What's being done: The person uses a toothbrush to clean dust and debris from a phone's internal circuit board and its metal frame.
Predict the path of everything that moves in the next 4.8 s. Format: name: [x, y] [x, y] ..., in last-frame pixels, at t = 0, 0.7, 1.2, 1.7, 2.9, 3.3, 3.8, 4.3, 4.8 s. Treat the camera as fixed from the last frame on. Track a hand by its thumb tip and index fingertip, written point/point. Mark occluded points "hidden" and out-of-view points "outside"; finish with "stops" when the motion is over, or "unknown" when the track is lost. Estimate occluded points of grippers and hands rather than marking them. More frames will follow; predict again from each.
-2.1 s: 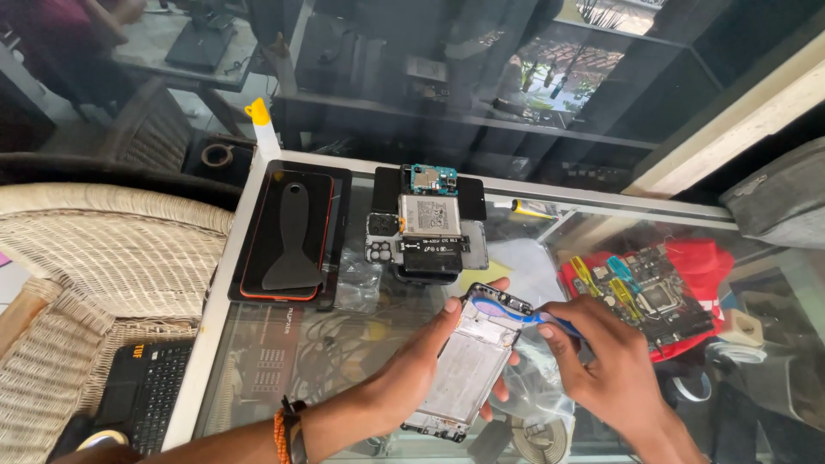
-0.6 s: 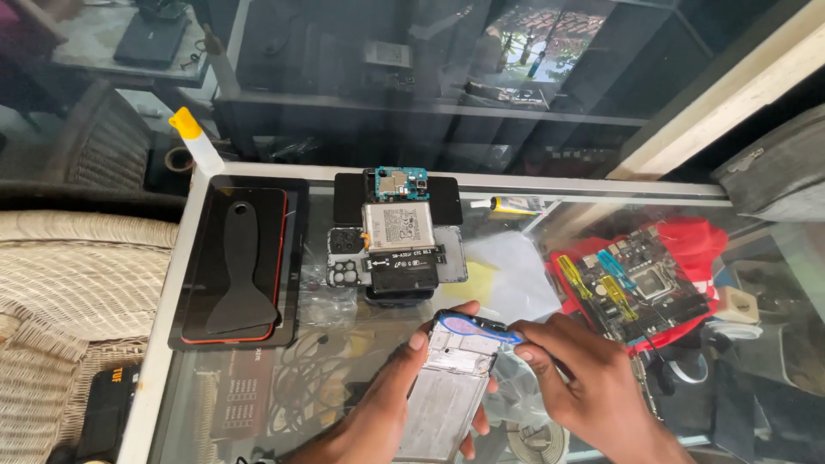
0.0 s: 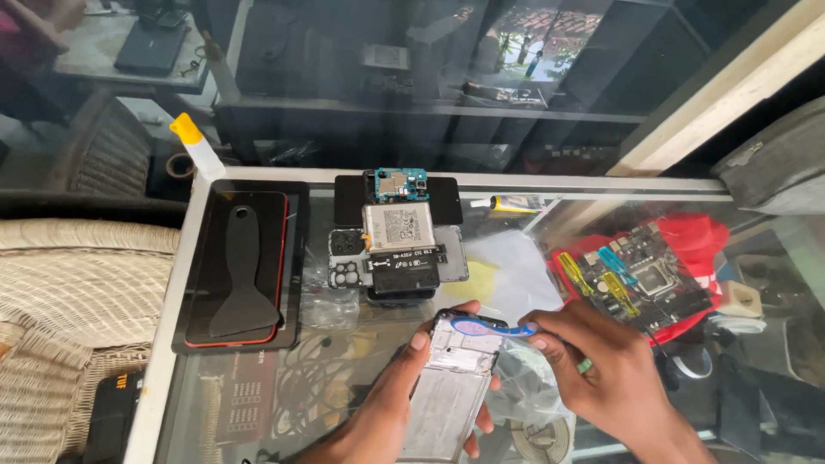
blue toothbrush: [522, 331] [502, 342] [514, 333] [543, 325] [547, 324] [560, 323] [531, 327] [554, 324] [537, 337]
left hand: [419, 332]/[473, 306] [414, 328]/[468, 301] [420, 336]/[476, 316] [414, 333]/[464, 301] [415, 334]/[476, 310] [413, 330]/[477, 319] [421, 331]/[484, 317] [415, 328]/[488, 341] [428, 336]/[491, 352]
right hand: [532, 340]/[528, 327] [528, 357]/[512, 347] [536, 344]/[526, 331] [562, 331]/[558, 325] [563, 328]/[550, 325] [571, 327]/[567, 321] [543, 338]/[534, 319] [566, 332]/[559, 322] [549, 338]/[539, 331]

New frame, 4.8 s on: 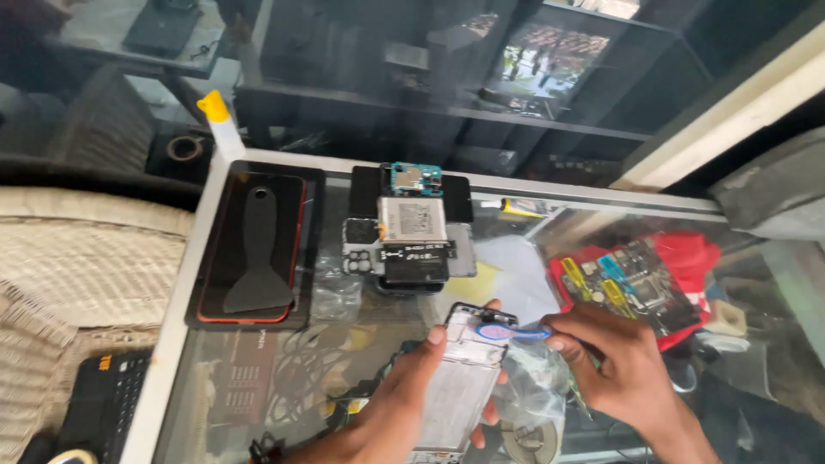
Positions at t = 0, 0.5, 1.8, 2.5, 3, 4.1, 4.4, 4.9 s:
silver phone metal frame: [459, 388] [459, 386] [460, 382] [458, 381] [455, 379] [449, 377] stops
blue toothbrush: [541, 335] [517, 338] [515, 358] [531, 343] [524, 345] [541, 339] [553, 325] [552, 327]
left hand: [438, 327]/[495, 347] [437, 325]/[498, 341] [432, 321]/[496, 336] [434, 321]/[494, 329] [429, 317]/[492, 342] [420, 312]/[493, 345] [420, 313]/[495, 342] [422, 313]/[494, 337]
right hand: [553, 336]/[544, 330] [531, 345]/[525, 334] [541, 357]/[525, 348] [544, 353]/[538, 337] [542, 353]/[532, 339] [565, 348]/[541, 341] [571, 342]/[545, 332] [566, 346]/[548, 337]

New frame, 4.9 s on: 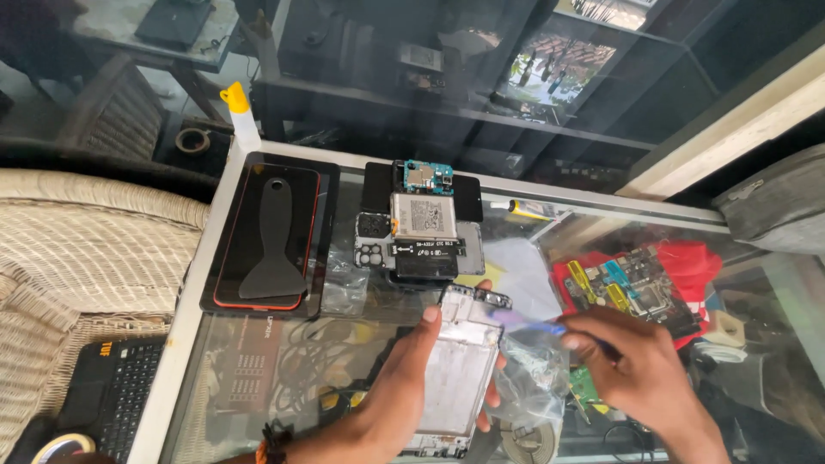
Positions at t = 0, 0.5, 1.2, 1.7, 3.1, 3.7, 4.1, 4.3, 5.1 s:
silver phone metal frame: [454, 372] [455, 373] [456, 375] [452, 370] [447, 356] [444, 349] [430, 340] [428, 331] [408, 317]
blue toothbrush: [557, 329] [554, 329] [544, 340] [553, 337] [486, 392] [501, 405] [488, 409] [512, 396] [527, 381]
left hand: [432, 308]/[501, 335] [433, 310]/[502, 331] [431, 311]/[494, 339] [426, 305]/[495, 341] [417, 297]/[485, 320] [407, 289]/[477, 301] [384, 276]/[463, 294] [377, 276]/[458, 286] [350, 268]/[439, 274]
right hand: [569, 347]/[552, 338] [568, 349]/[545, 336] [567, 353]/[541, 343] [581, 352]/[547, 342] [508, 388]/[499, 378] [510, 402]/[505, 399] [506, 412]/[503, 407] [522, 401]/[518, 394] [535, 387]/[525, 381]

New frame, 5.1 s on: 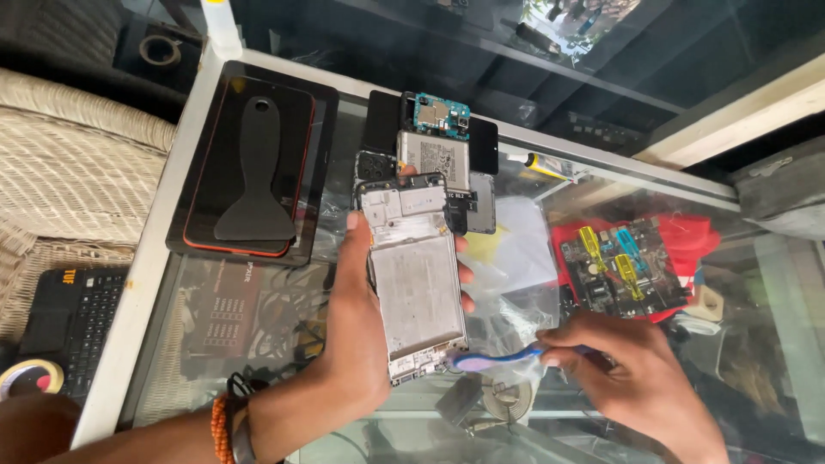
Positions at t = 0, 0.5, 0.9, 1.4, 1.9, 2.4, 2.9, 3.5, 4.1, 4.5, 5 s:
silver phone metal frame: [415, 278] [424, 297] [426, 296] [413, 281] [417, 290] [415, 279] [420, 285] [421, 288] [453, 300] [467, 338] [466, 318]
blue toothbrush: [531, 352] [481, 383] [489, 379] [516, 353] [491, 371] [511, 355] [496, 385] [523, 355] [588, 280] [534, 336] [538, 283]
left hand: [351, 218]/[453, 232] [361, 232]/[458, 245] [362, 233]/[458, 244] [352, 226]/[450, 242] [352, 230]/[450, 242] [350, 225]/[451, 239] [347, 226]/[476, 249] [358, 230]/[459, 244] [422, 231]/[454, 244] [477, 279]/[466, 248] [455, 275]/[489, 222]
right hand: [539, 358]/[529, 352] [520, 372]/[493, 372] [522, 368]/[505, 370] [532, 359]/[520, 359] [515, 372]/[498, 376] [534, 359]/[518, 358] [534, 380]/[516, 388] [553, 350]/[523, 355] [574, 326]/[568, 316] [537, 360]/[510, 321] [543, 302]/[547, 283]

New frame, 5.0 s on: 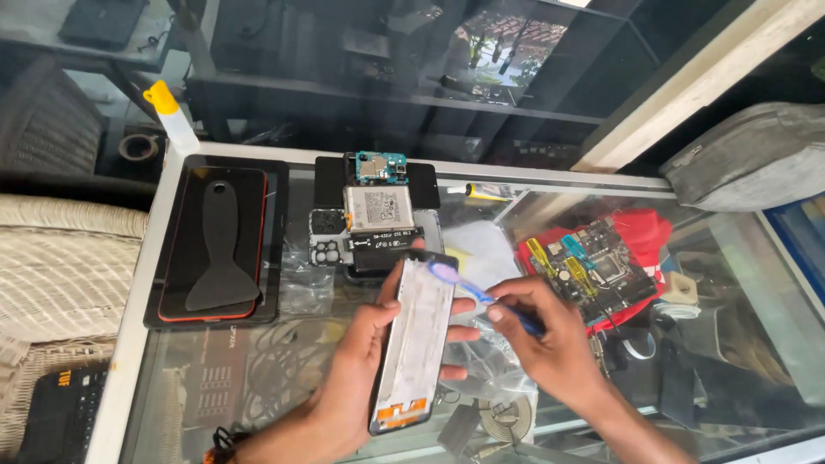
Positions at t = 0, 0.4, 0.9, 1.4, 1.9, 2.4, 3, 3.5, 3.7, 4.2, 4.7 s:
silver phone metal frame: [415, 342] [422, 371] [424, 353] [428, 358] [428, 360] [423, 360] [416, 349] [402, 338] [400, 336] [394, 328] [392, 333]
blue toothbrush: [485, 299] [482, 306] [487, 304] [480, 306] [492, 305] [513, 326] [463, 352] [454, 385] [438, 427] [471, 388] [461, 405]
left hand: [395, 304]/[426, 252] [404, 310]/[432, 282] [394, 312]/[429, 284] [402, 309]/[435, 278] [398, 302]/[438, 270] [397, 304]/[435, 269] [383, 285]/[427, 252] [367, 271]/[415, 245] [361, 272]/[408, 245] [346, 270]/[395, 243] [341, 272]/[391, 248]
right hand: [492, 315]/[493, 297] [488, 313]/[489, 304] [505, 307]/[497, 302] [500, 314]/[489, 307] [507, 316]/[499, 305] [526, 331]/[523, 313] [495, 360]/[483, 352] [481, 392]/[470, 388] [470, 412]/[445, 417] [498, 385]/[476, 386] [496, 381]/[472, 394]

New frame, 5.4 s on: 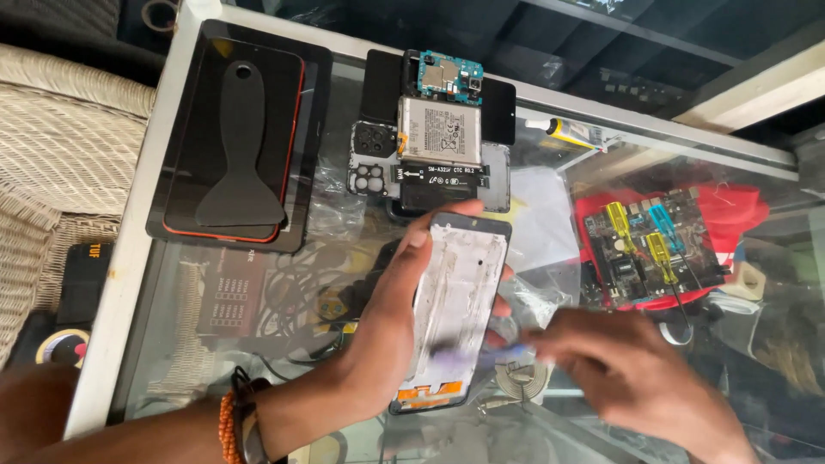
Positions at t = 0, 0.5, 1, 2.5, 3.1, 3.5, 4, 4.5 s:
silver phone metal frame: [451, 312] [461, 322] [468, 329] [465, 325] [462, 315] [456, 307] [453, 314] [464, 328]
blue toothbrush: [518, 351] [534, 315] [525, 341] [513, 356] [518, 366] [509, 370] [509, 372] [576, 309]
left hand: [421, 234]/[479, 212] [436, 252]/[497, 230] [443, 255]/[501, 238] [440, 251]/[494, 234] [430, 239]/[483, 218] [417, 238]/[468, 210] [415, 238]/[467, 211] [436, 249]/[490, 226]
right hand: [565, 343]/[528, 337] [578, 327]/[547, 315] [576, 338]/[544, 338] [571, 353]/[534, 351] [574, 354]/[533, 359] [554, 360]/[524, 365] [575, 355]/[531, 363] [596, 316]/[585, 299]

